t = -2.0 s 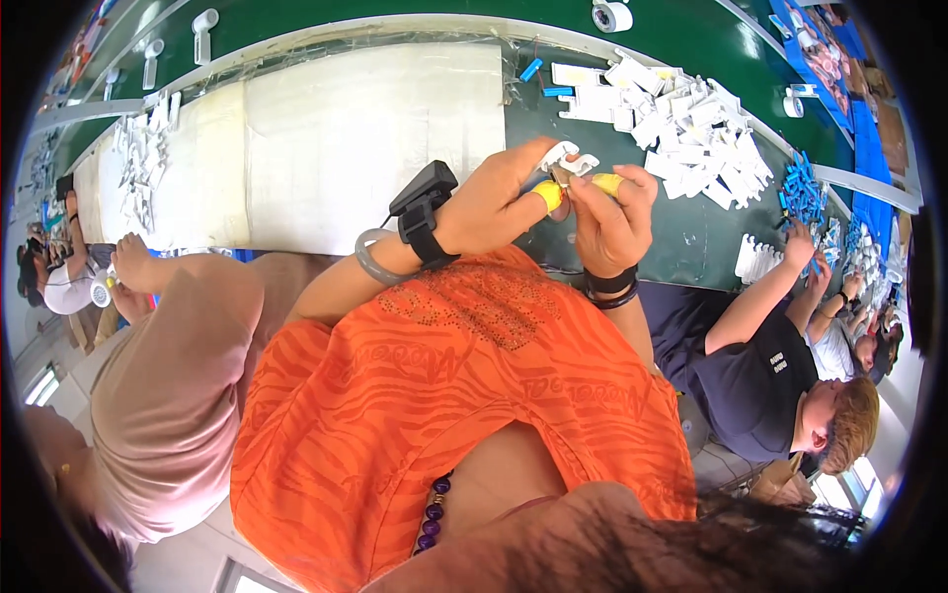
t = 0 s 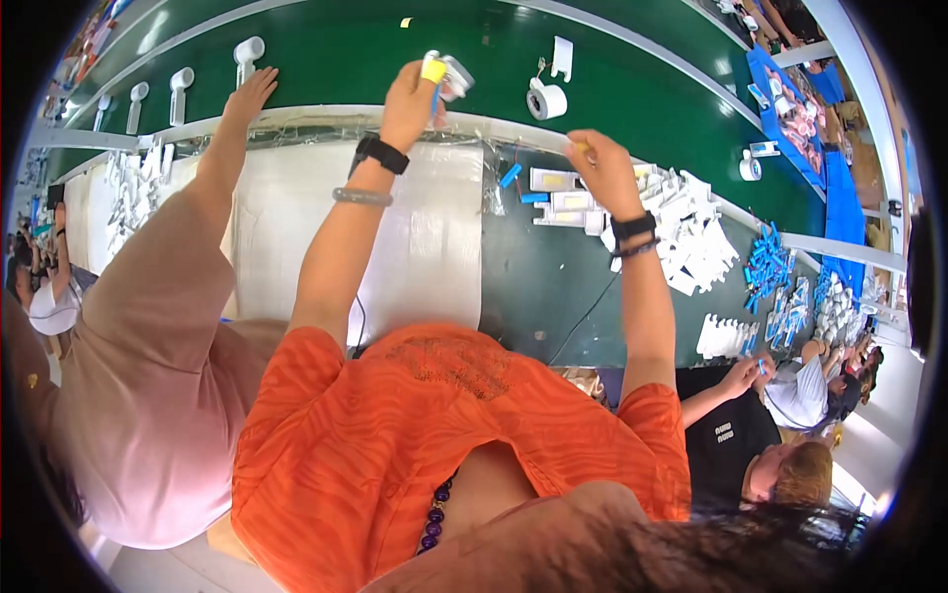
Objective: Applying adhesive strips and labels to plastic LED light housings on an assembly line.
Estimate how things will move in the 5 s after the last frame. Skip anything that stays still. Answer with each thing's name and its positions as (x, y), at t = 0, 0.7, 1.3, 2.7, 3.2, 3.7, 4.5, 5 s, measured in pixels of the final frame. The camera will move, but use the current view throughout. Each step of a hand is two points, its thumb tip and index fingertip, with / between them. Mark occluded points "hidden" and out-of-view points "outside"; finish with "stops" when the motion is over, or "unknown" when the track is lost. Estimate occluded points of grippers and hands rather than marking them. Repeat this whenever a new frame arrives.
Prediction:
white lamp assembly with round head and blue battery: (447, 80) (348, 43) (348, 43) hidden hidden hidden hidden hidden
white lamp assembly with round head and blue battery: (551, 86) (519, 100) (492, 271) (525, 278) (525, 276) (528, 276) (509, 217) (442, 135)
left hand: (435, 74)/(438, 73) (424, 162)/(424, 129) (490, 299)/(503, 254) (501, 310)/(537, 276) (508, 312)/(533, 275) (519, 303)/(535, 276) (516, 221)/(520, 213) (444, 126)/(446, 118)
right hand: (565, 148)/(571, 136) (525, 84)/(520, 92) (518, 312)/(523, 304) (534, 305)/(541, 304) (533, 304)/(539, 302) (531, 305)/(536, 303) (548, 233)/(557, 214) (712, 138)/(715, 135)

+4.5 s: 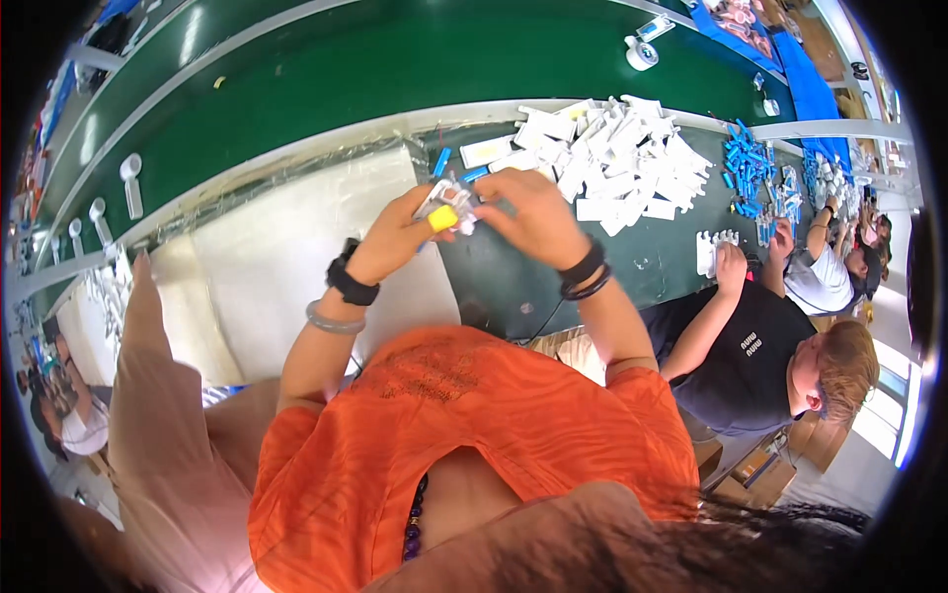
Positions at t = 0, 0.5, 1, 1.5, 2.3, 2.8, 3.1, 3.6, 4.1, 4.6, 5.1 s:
white lamp assembly with round head and blue battery: (450, 205) (364, 149) (322, 71) (322, 71) (322, 71) (322, 71) (322, 71) hidden hidden hidden hidden
white lamp assembly with round head and blue battery: (646, 44) (646, 44) (626, 27) (523, 144) (424, 364) (414, 394) (405, 389) (397, 366) (405, 361) (416, 373) (411, 381)
left hand: (448, 209)/(453, 199) (355, 140)/(356, 132) (327, 109)/(319, 82) (506, 189)/(470, 126) (491, 285)/(481, 232) (478, 290)/(467, 237) (450, 267)/(438, 220) (400, 262)/(423, 231) (432, 294)/(437, 245) (442, 305)/(448, 262) (461, 315)/(450, 270)
right hand: (487, 209)/(488, 187) (644, 53)/(646, 49) (626, 33)/(632, 33) (553, 110)/(529, 113) (493, 243)/(478, 222) (495, 268)/(490, 262) (482, 276)/(477, 266) (456, 261)/(456, 249) (455, 278)/(458, 274) (459, 286)/(459, 285) (461, 284)/(460, 281)

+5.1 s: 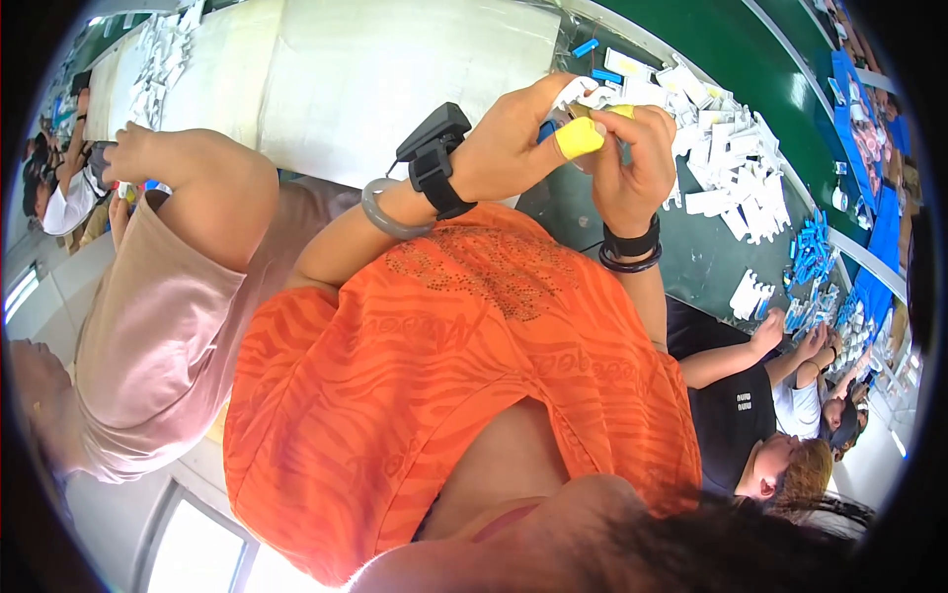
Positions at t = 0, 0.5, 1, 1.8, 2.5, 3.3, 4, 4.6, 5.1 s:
white lamp assembly with round head and blue battery: (582, 102) (583, 111) (588, 126) (589, 142) (591, 116) (537, 110) (569, 121) (524, 7) outside
left hand: (591, 138)/(593, 99) (588, 134)/(582, 104) (586, 146)/(591, 114) (589, 157)/(604, 128) (594, 129)/(586, 119) (527, 118)/(531, 109) (535, 121)/(537, 110) outside outside
right hand: (585, 126)/(595, 116) (586, 134)/(593, 126) (588, 147)/(592, 137) (598, 164)/(594, 149) (612, 117)/(609, 98) (576, 109)/(583, 79) (570, 113)/(601, 82) (573, 92)/(592, 63) (571, 152)/(579, 135)

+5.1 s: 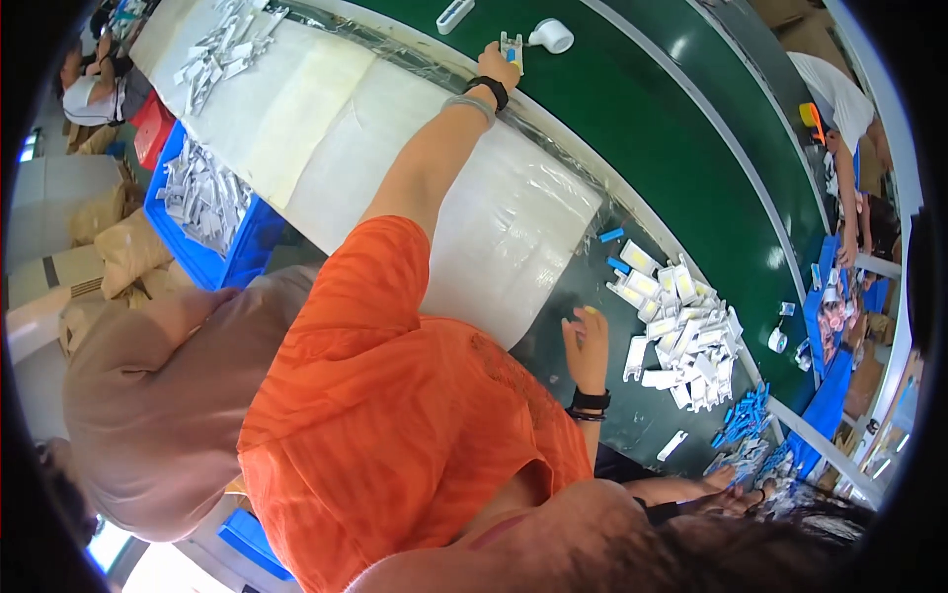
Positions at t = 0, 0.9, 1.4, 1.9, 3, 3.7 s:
white lamp assembly with round head and blue battery: (527, 44) (474, 14) stops
white lamp assembly with round head and blue battery: (779, 331) (779, 331) (779, 331) (782, 315) (623, 373) (641, 422)
left hand: (513, 62)/(494, 43) (539, 202)/(542, 222) (505, 183)/(508, 210) (497, 188)/(500, 211) (598, 322)/(610, 311) (592, 356)/(628, 336)
right hand: (566, 325)/(578, 311) (711, 347)/(714, 347) (757, 311)/(763, 314) (762, 297)/(760, 298) (614, 348)/(622, 343) (609, 366)/(623, 369)

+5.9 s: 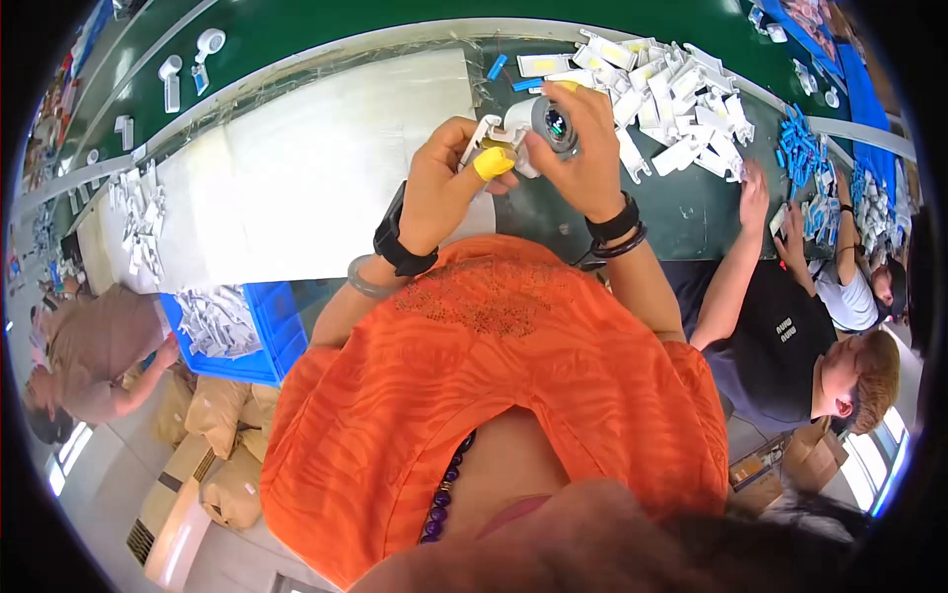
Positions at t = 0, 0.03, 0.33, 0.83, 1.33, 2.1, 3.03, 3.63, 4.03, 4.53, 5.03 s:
white lamp assembly with round head and blue battery: (520, 130) (520, 129) (522, 135) (526, 134) (530, 123) (455, 39) stops
flat white LED housing: hidden hidden hidden hidden hidden hidden (586, 121) (547, 174) (547, 174) (547, 174) (589, 148)
flat white LED housing: hidden hidden hidden hidden hidden hidden (576, 162) (581, 199) (565, 206) (564, 206) (629, 219)
flat white LED housing: hidden hidden hidden hidden hidden hidden (606, 207) (601, 221) (601, 221) (601, 221) (626, 216)
flat white LED housing: hidden hidden hidden hidden hidden hidden (628, 154) (625, 148) (622, 147) (668, 226) (657, 231)
left hand: (500, 151)/(500, 140) (496, 149)/(495, 138) (490, 149)/(487, 139) (490, 145)/(491, 133) (491, 134)/(495, 123) (447, 18)/outside (531, 118)/(553, 105) (551, 210)/(566, 193) (571, 211)/(575, 192) (561, 250)/(570, 237) (556, 171)/(562, 153)
right hand: (535, 135)/(559, 87) (534, 134)/(555, 89) (534, 136)/(546, 97) (538, 136)/(549, 98) (537, 130)/(552, 91) (607, 143)/(613, 121) (610, 223)/(597, 203) (630, 180)/(624, 158) (634, 171)/(631, 158) (666, 234)/(663, 228) (606, 249)/(607, 226)

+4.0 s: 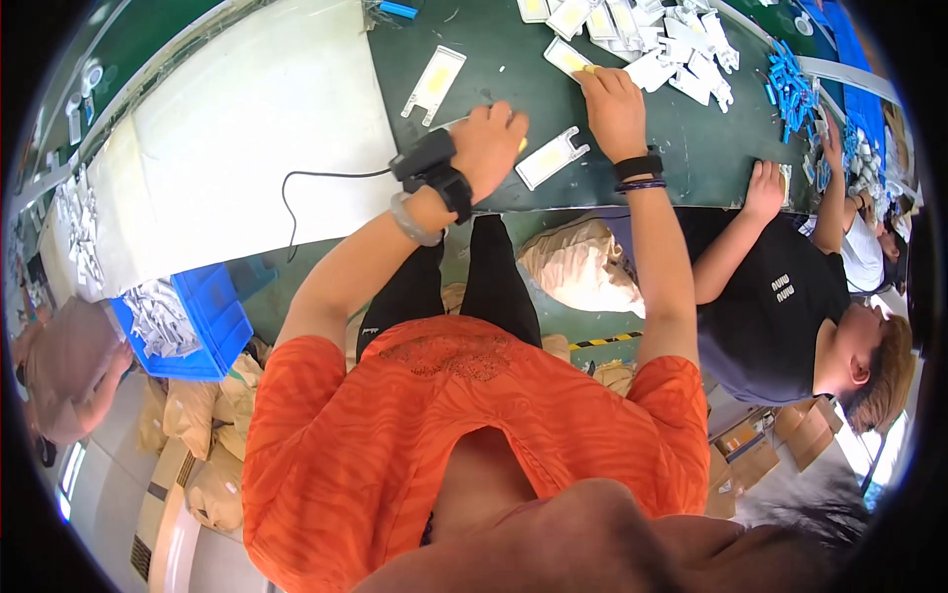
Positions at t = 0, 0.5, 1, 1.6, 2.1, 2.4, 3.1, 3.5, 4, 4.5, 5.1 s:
flat white LED housing: (434, 85) (434, 85) (498, 32) (525, 103) (623, 122) stops
flat white LED housing: (496, 136) (490, 132) (589, 138) stops
flat white LED housing: (551, 157) (551, 157) (581, 146) (598, 130) (614, 137) stops
flat white LED housing: (570, 61) (640, 159) (627, 157) (644, 137) (687, 145) stops
flat white LED housing: hidden hidden hidden hidden (668, 79) (715, 122) (687, 151) stops
flat white LED housing: hidden hidden hidden hidden hidden (523, 3) (492, 137) (484, 138) stops
flat white LED housing: hidden hidden hidden hidden hidden outside outside outside (459, 131) (460, 136) (461, 141)
flat white LED housing: hidden hidden hidden hidden hidden hidden hidden (683, 71) (645, 175) (658, 176) (649, 140)
left hand: (509, 146)/(512, 122) (500, 195)/(508, 178) (483, 95)/(489, 71) (498, 160)/(506, 127) (596, 90)/(598, 59) (551, 29)/(554, 3) (502, 137)/(501, 98) (507, 23)/(518, 13) (446, 185)/(462, 164) (523, 159)/(546, 123) (569, 168)/(594, 146)
right hand: (591, 94)/(586, 77) (639, 173)/(634, 166) (558, 191)/(557, 161) (556, 179)/(555, 152) (627, 90)/(614, 64) (656, 136)/(656, 121) (655, 95)/(646, 68) (681, 87)/(679, 61) (654, 173)/(662, 148) (680, 174)/(685, 160) (637, 188)/(646, 161)

